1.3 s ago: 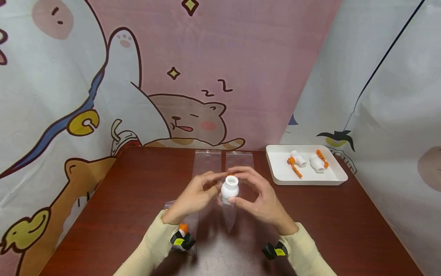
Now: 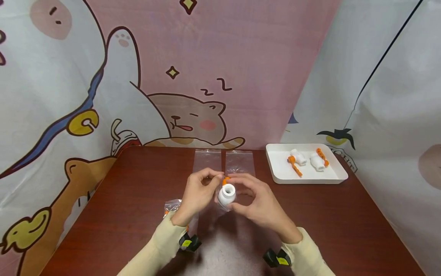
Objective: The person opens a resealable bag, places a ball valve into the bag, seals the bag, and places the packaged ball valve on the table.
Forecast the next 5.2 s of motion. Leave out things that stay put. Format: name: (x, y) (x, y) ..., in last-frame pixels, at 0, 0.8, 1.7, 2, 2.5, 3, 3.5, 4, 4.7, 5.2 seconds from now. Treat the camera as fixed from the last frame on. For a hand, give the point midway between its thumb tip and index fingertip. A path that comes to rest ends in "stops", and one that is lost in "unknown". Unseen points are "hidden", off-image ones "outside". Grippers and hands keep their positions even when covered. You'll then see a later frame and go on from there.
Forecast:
white ball valve with orange handle: (226, 193) (223, 197) (222, 196) (229, 199) (235, 201) (231, 203) (227, 196) (228, 192) (226, 195) (230, 198)
clear resealable plastic bag: (222, 201) (221, 197) (221, 192) (226, 198) (235, 201) (237, 202) (235, 198) (236, 192) (234, 192) (233, 196)
left hand: (229, 177) (227, 175) (223, 169) (222, 171) (223, 185) (223, 195) (225, 186) (225, 179) (231, 183) (236, 186)
right hand: (231, 195) (230, 199) (237, 202) (240, 196) (248, 193) (256, 187) (259, 184) (260, 182) (256, 178) (239, 187)

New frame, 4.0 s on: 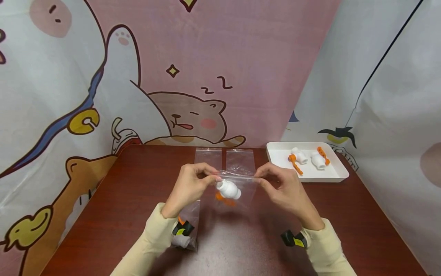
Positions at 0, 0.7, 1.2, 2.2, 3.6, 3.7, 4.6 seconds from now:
clear resealable plastic bag: (236, 191) (234, 191) (234, 195) (231, 194) (230, 193) stops
left hand: (226, 177) (231, 182) (237, 185) (234, 183) (230, 181) (229, 181) (224, 178)
right hand: (260, 180) (257, 177) (239, 185) (236, 183) (243, 184) stops

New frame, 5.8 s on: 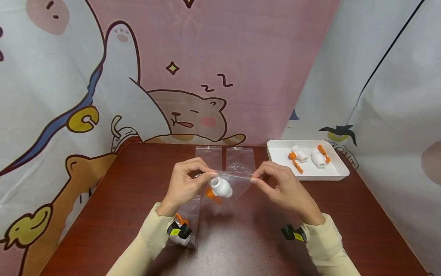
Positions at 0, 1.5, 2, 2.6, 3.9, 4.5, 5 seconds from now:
white ball valve with orange handle: (220, 189) (227, 194) (223, 191) (219, 188) (216, 191) (208, 191) (211, 207)
clear resealable plastic bag: (229, 188) (231, 193) (229, 188) (228, 186) (224, 192) (214, 193) (217, 212)
left hand: (221, 176) (235, 181) (228, 176) (220, 174) (216, 167) (206, 171) (210, 188)
right hand: (257, 182) (240, 184) (248, 184) (258, 184) (259, 175) (279, 170) (290, 175)

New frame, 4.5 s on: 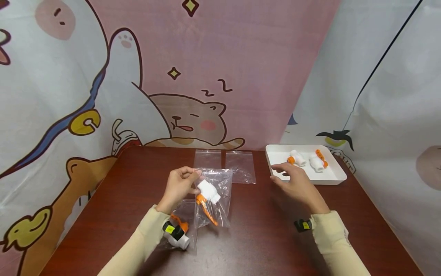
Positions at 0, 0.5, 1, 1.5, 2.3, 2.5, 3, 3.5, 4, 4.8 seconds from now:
white ball valve with orange handle: (207, 194) (211, 210) (218, 220) (214, 221) stops
clear resealable plastic bag: (214, 196) (216, 215) (223, 227) (219, 228) stops
clear resealable plastic bag: (207, 161) (207, 161) (207, 161) (207, 161) (207, 161) (207, 161) (208, 165) (206, 167) (204, 172) (203, 172)
left hand: (205, 174) (210, 190) (217, 201) (214, 203) (218, 175) (220, 167) (221, 167) (217, 173) (215, 178) (200, 157)
right hand: (278, 173) (289, 178) stops

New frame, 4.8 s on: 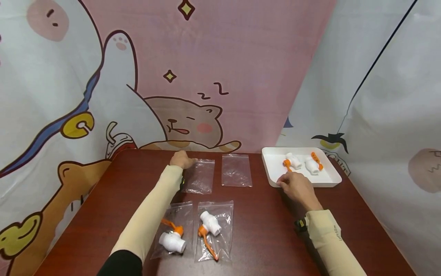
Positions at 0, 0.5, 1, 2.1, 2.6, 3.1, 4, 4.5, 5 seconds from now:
clear resealable plastic bag: (199, 176) (200, 176) (200, 177) (202, 166) (204, 169) (212, 179) (224, 198) (241, 194) (236, 191)
left hand: (196, 160) (197, 163) (198, 164) (202, 146) (204, 152) (212, 163) (237, 189) (226, 179) (240, 188)
right hand: (284, 184) (284, 184) (284, 184) (284, 184) (283, 183) (273, 172) (245, 192) (246, 190) (240, 192)

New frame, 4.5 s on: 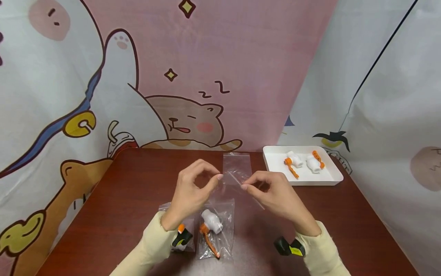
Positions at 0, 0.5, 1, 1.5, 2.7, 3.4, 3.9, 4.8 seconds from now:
clear resealable plastic bag: (242, 192) (237, 189) (240, 188) (235, 191) (227, 200) (229, 199) (228, 195) (218, 186)
left hand: (227, 178) (241, 186) (238, 187) (235, 190) (219, 195) (228, 187) (226, 182) (215, 173)
right hand: (247, 189) (241, 190) (236, 194) (235, 194) (250, 199) (247, 190) (246, 187) (280, 158)

